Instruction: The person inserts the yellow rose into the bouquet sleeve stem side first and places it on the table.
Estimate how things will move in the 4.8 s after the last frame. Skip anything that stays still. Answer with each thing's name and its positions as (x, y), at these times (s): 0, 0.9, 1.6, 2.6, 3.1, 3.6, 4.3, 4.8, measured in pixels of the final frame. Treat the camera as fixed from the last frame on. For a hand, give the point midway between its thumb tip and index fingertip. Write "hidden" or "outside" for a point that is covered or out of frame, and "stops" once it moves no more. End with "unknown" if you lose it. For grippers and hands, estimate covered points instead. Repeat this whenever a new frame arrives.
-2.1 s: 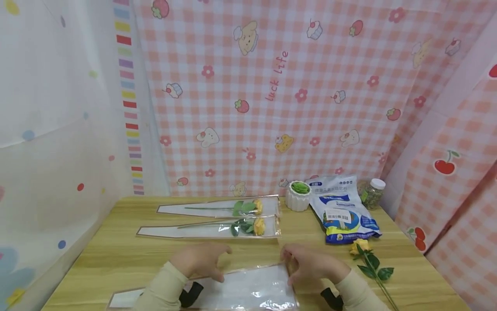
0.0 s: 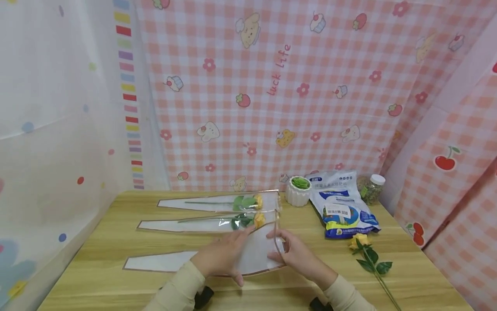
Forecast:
clear bouquet sleeve with white backing: (217, 257) (219, 250) (221, 245) stops
yellow rose with leafy stem: (373, 266) (373, 266) (373, 266) (373, 267) (373, 268) (379, 262) (388, 245) (385, 244)
left hand: (249, 249) (255, 244) (250, 235) (247, 230) stops
right hand: (266, 240) (269, 241) (288, 226) unknown

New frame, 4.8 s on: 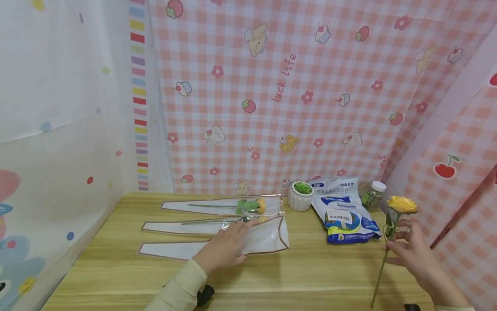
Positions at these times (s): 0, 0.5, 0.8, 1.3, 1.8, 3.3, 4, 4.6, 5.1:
yellow rose with leafy stem: (387, 248) (380, 234) (374, 229) (367, 221) (363, 215) (324, 205) (309, 209) (301, 213) (293, 216)
right hand: (384, 229) (376, 219) (370, 214) (367, 206) (364, 197) (334, 188) (318, 193) (303, 201) (297, 205)

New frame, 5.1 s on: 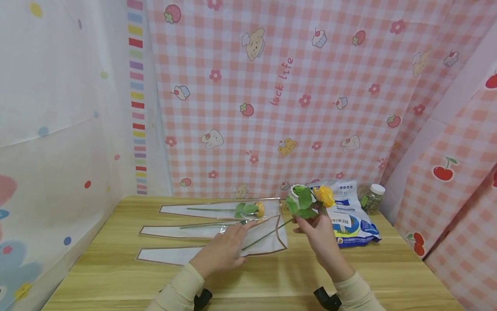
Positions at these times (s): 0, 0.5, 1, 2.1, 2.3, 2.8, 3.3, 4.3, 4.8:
yellow rose with leafy stem: (291, 219) (283, 223) (277, 223) (273, 229) (269, 231) (264, 230) (262, 227) (252, 233) (249, 234)
left hand: (250, 235) (250, 235) (249, 233) (251, 233) (251, 232) (249, 228) stops
right hand: (295, 208) (289, 212) (288, 210) (287, 213) (284, 214) (281, 211) (286, 208) (288, 210) (284, 213)

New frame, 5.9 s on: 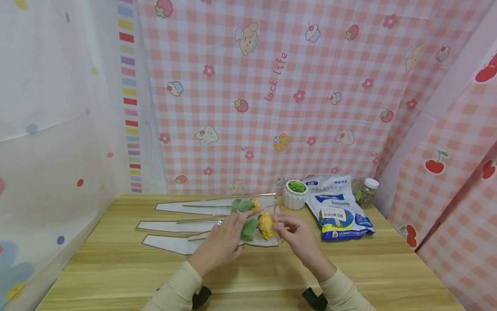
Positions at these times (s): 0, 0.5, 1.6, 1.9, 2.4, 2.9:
yellow rose with leafy stem: (238, 232) (233, 236) (235, 236) (239, 235) (236, 237) (234, 241)
left hand: (246, 224) (248, 226) (237, 228) (228, 230) (213, 234) (206, 240)
right hand: (270, 220) (266, 231) (276, 223) (281, 221) (281, 226) (278, 231)

